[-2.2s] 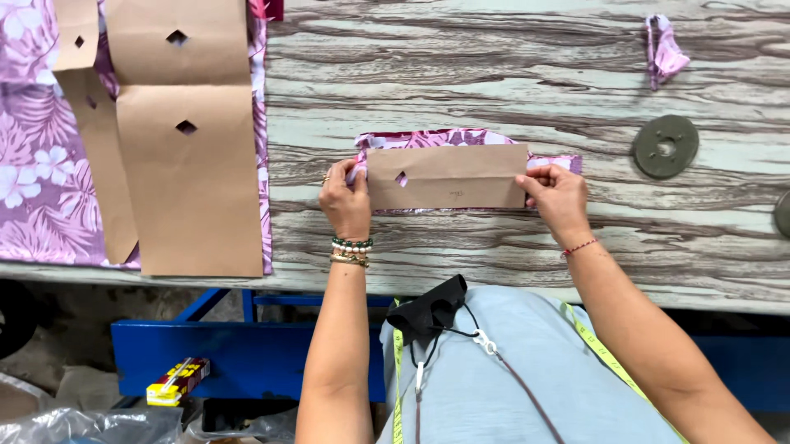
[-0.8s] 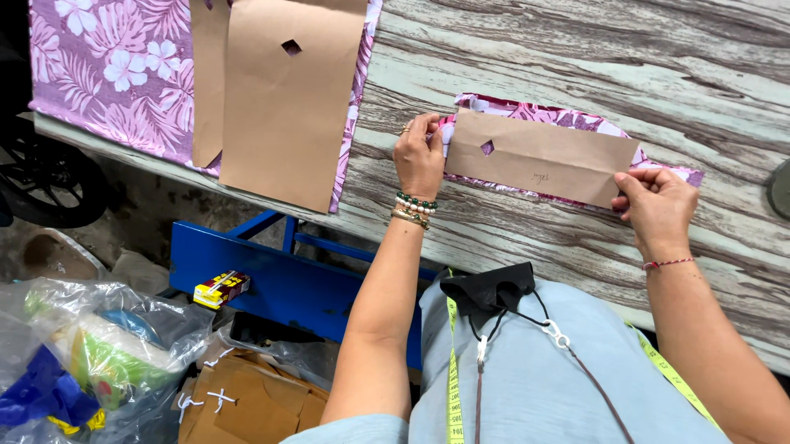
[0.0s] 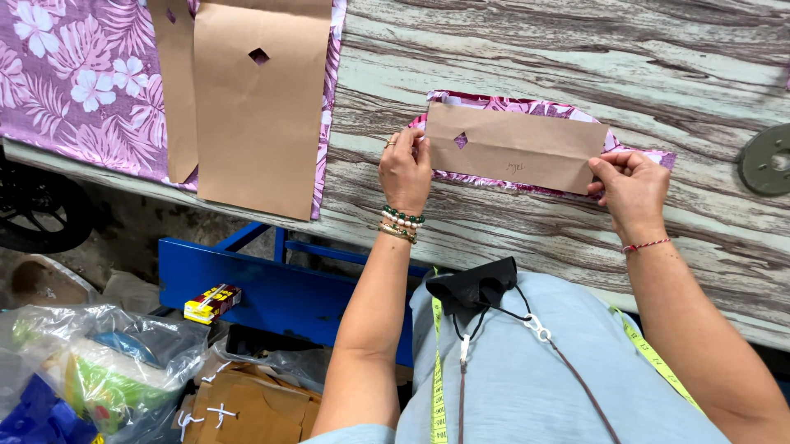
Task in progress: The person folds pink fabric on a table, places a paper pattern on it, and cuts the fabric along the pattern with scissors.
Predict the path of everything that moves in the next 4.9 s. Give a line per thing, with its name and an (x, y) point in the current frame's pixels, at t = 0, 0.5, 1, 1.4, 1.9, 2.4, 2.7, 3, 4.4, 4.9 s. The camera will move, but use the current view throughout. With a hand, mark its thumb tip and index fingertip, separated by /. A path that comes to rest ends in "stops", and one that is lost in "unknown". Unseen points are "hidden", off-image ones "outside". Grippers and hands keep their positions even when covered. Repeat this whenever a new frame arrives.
left hand: (425, 141)/(423, 138) (429, 143)/(428, 139) (432, 143)/(430, 139) (435, 148)/(430, 139) (437, 153)/(431, 143) (437, 153)/(432, 143) (436, 155)/(432, 144) (475, 154)/(478, 143) (529, 167)/(518, 144) (537, 166)/(527, 141)

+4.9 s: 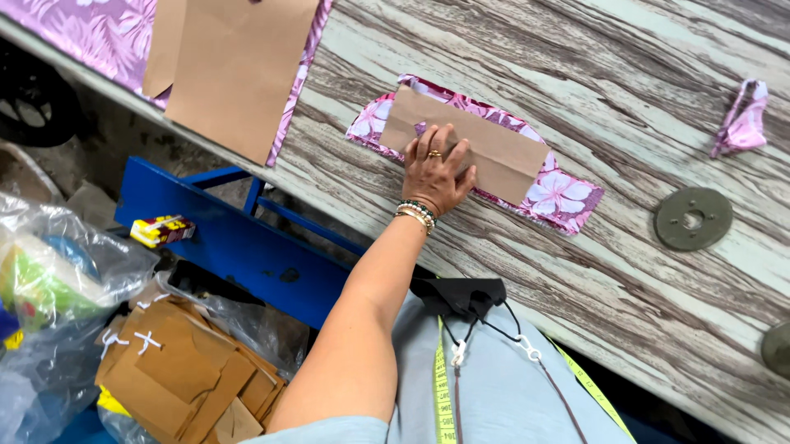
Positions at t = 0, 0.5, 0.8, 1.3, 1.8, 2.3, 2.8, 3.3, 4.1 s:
black tailor's scissors: hidden hidden (527, 313) (483, 290) (481, 284) (484, 277) (489, 263) stops
left hand: (471, 169)/(466, 143) (470, 172)/(462, 146) (465, 172)/(458, 147) (431, 154)/(447, 139) (431, 154)/(442, 142) stops

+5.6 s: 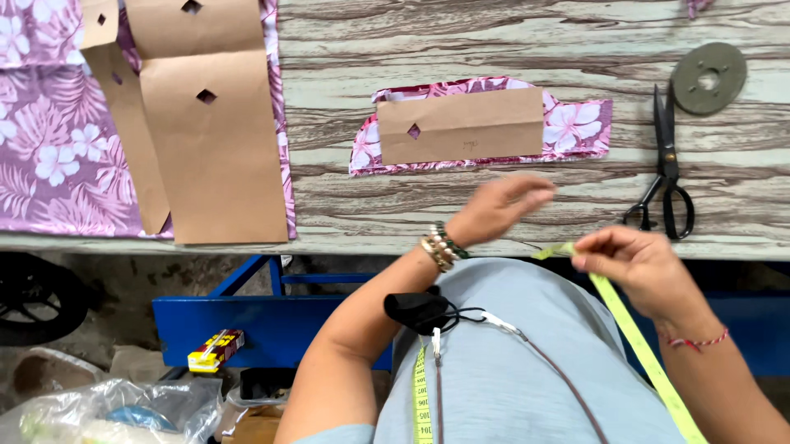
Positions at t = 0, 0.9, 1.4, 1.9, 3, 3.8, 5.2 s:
black tailor's scissors: (667, 165) (667, 165) (667, 165) (667, 165) (667, 165) (667, 165) (641, 202)
yellow measuring tape: (611, 298) (662, 187) (587, 184) (549, 152) (572, 133) (572, 153) (551, 302)
left hand: (534, 190)/(543, 178) (526, 206)/(534, 194) (429, 172)/(429, 177) (393, 155)/(393, 158) (388, 144)/(385, 148) (386, 149)/(380, 148) (499, 158)/(498, 134)
right hand: (577, 266)/(577, 251) (640, 171)/(641, 160) (575, 170)/(577, 161) (538, 148)/(539, 139) (579, 140)/(569, 122) (572, 156)/(556, 142) (628, 245)/(646, 230)

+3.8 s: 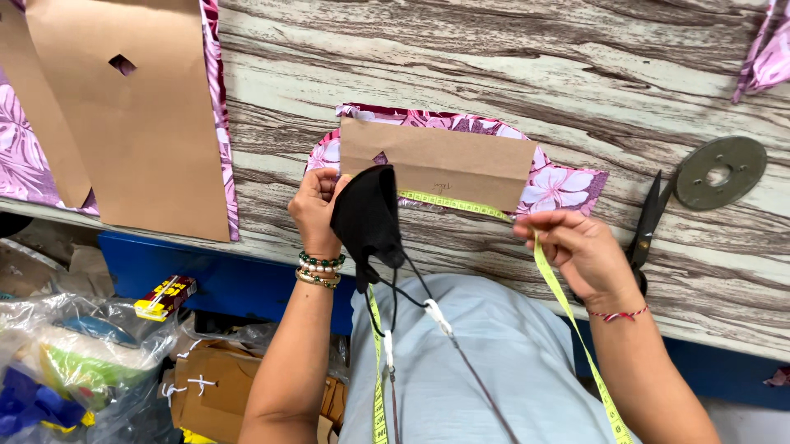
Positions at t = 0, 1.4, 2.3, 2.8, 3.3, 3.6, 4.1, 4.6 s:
black tailor's scissors: (641, 244) (598, 282) (502, 300) (505, 292) (509, 280) (507, 280) (510, 264) (513, 247)
yellow measuring tape: (538, 247) (470, 397) stops
left hand: (345, 178)/(339, 177) (466, 218)/(472, 193) (463, 215)/(469, 196) stops
right hand: (540, 239)/(531, 217) (573, 310)/(596, 297) (485, 314)/(491, 313) (482, 302)/(490, 308) (482, 290)/(493, 299) (479, 292)/(493, 304) (482, 277)/(498, 289) (488, 262)/(503, 274)

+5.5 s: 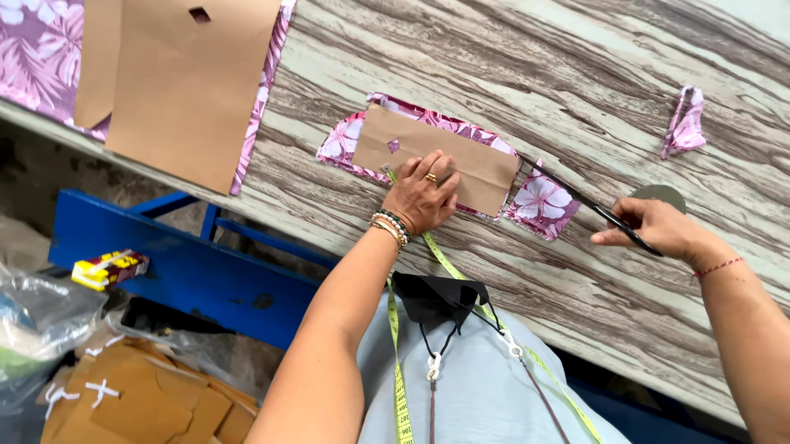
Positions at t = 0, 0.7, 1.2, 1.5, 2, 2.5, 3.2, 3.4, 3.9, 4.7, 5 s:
black tailor's scissors: (590, 203) (577, 185) (562, 170) (545, 164) (532, 156) (521, 152) (511, 147) (504, 146) (490, 141) (473, 134) (459, 132)
right hand: (593, 241)/(627, 236) (594, 226)/(620, 201) (578, 216)/(606, 187) (562, 208)/(592, 178) (546, 199)/(582, 170) (536, 194)/(571, 164) (525, 191)/(563, 164) (516, 187)/(555, 162) (503, 184)/(539, 155) (486, 177)/(522, 151) (473, 175)/(509, 144)

